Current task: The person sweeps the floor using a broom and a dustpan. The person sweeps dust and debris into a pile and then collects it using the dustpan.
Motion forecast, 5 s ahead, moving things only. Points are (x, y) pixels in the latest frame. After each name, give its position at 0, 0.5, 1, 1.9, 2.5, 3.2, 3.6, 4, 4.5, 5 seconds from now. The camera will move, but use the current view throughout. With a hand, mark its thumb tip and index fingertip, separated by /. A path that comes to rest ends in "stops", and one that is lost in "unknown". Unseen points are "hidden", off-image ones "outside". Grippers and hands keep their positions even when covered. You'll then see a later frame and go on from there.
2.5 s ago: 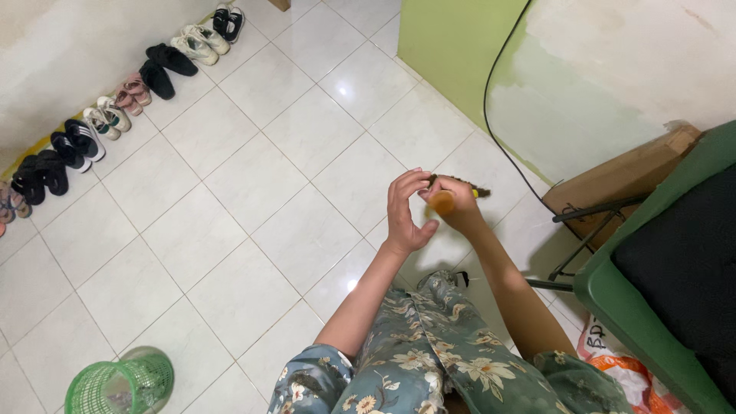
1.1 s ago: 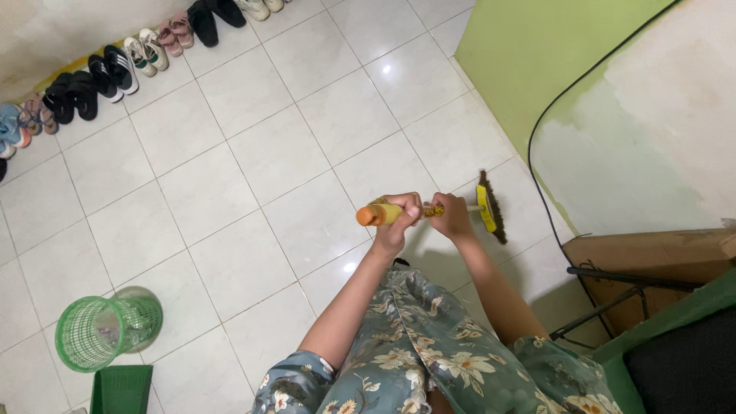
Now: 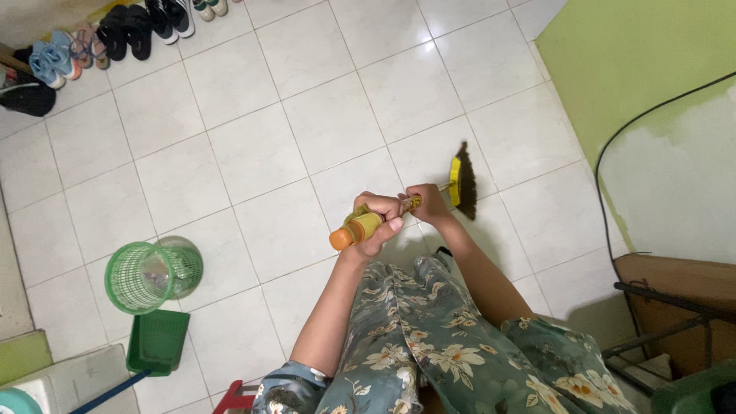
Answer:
yellow broom with patterned handle: (414, 202) (361, 195) (366, 197) (298, 121) (286, 112) (272, 122) (210, 149) (144, 181) (123, 195) (152, 186)
left hand: (399, 223)/(375, 225) (301, 200)/(298, 215) (316, 200)/(305, 214) (248, 109)/(234, 128) (221, 97)/(222, 125) (224, 116)/(214, 134) (150, 157)/(139, 173) (54, 199)/(51, 217) outside/(9, 239) (56, 207)/(58, 222)
right hand: (398, 197)/(418, 204) (364, 184)/(376, 196) (373, 189)/(383, 198) (303, 134)/(323, 137) (310, 127)/(316, 125) (286, 136)/(301, 136) (234, 159)/(249, 158) (175, 185)/(195, 183) (166, 186)/(187, 191) (193, 183)/(208, 184)

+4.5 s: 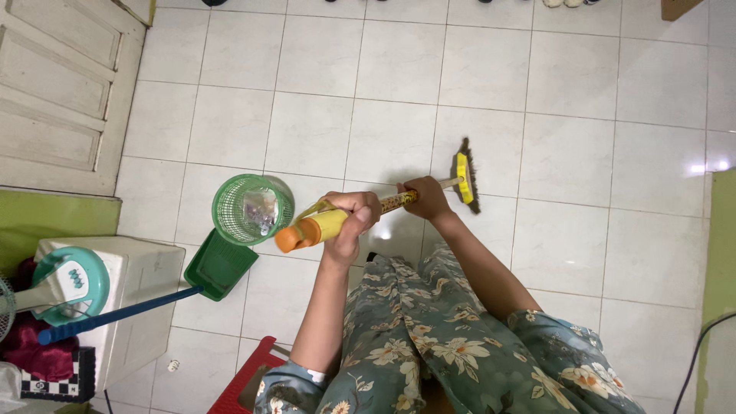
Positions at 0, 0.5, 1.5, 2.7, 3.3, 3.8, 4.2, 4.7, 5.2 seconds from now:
yellow broom with patterned handle: (401, 200) (405, 190) (427, 117) (350, 176) (305, 253) (287, 292) (249, 332) (203, 335) (169, 350)
left hand: (366, 209)/(350, 227) (389, 209)/(373, 218) (411, 117)/(395, 134) (340, 201)/(319, 215) (283, 309)/(272, 322) (250, 366)/(252, 369) outside outside outside
right hand: (396, 185)/(410, 198) (400, 184)/(412, 191) (423, 124)/(433, 126) (347, 181)/(359, 180) (312, 242)/(324, 237) (300, 274)/(312, 265) (275, 314)/(282, 301) (254, 303)/(256, 295) (238, 312)/(240, 306)

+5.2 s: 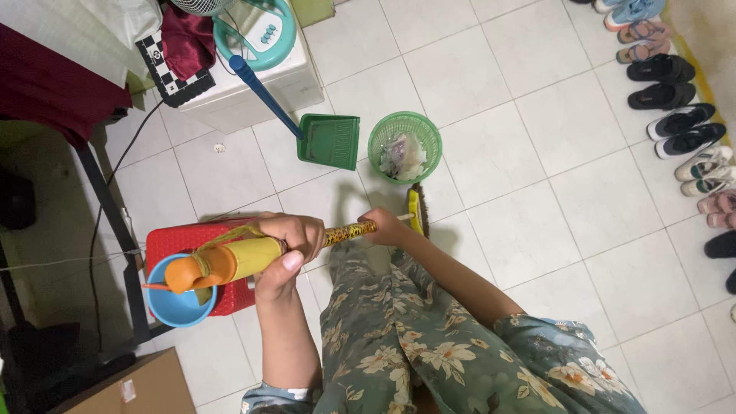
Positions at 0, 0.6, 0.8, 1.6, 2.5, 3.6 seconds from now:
yellow broom with patterned handle: (351, 231) (297, 173) (288, 159) (274, 131) (357, 108) (420, 94)
green mesh wastebasket: (405, 147) (385, 120) (378, 105) (353, 57) (374, 49) (374, 49)
left hand: (295, 256)/(286, 260) (209, 164)/(206, 173) (196, 148)/(193, 157) (178, 124)/(175, 134) (298, 76)/(294, 96) (413, 64)/(397, 79)
right hand: (365, 233)/(371, 231) (326, 185)/(322, 182) (317, 171)/(320, 170) (300, 136)/(314, 143) (377, 126)/(381, 124) (421, 111)/(427, 111)

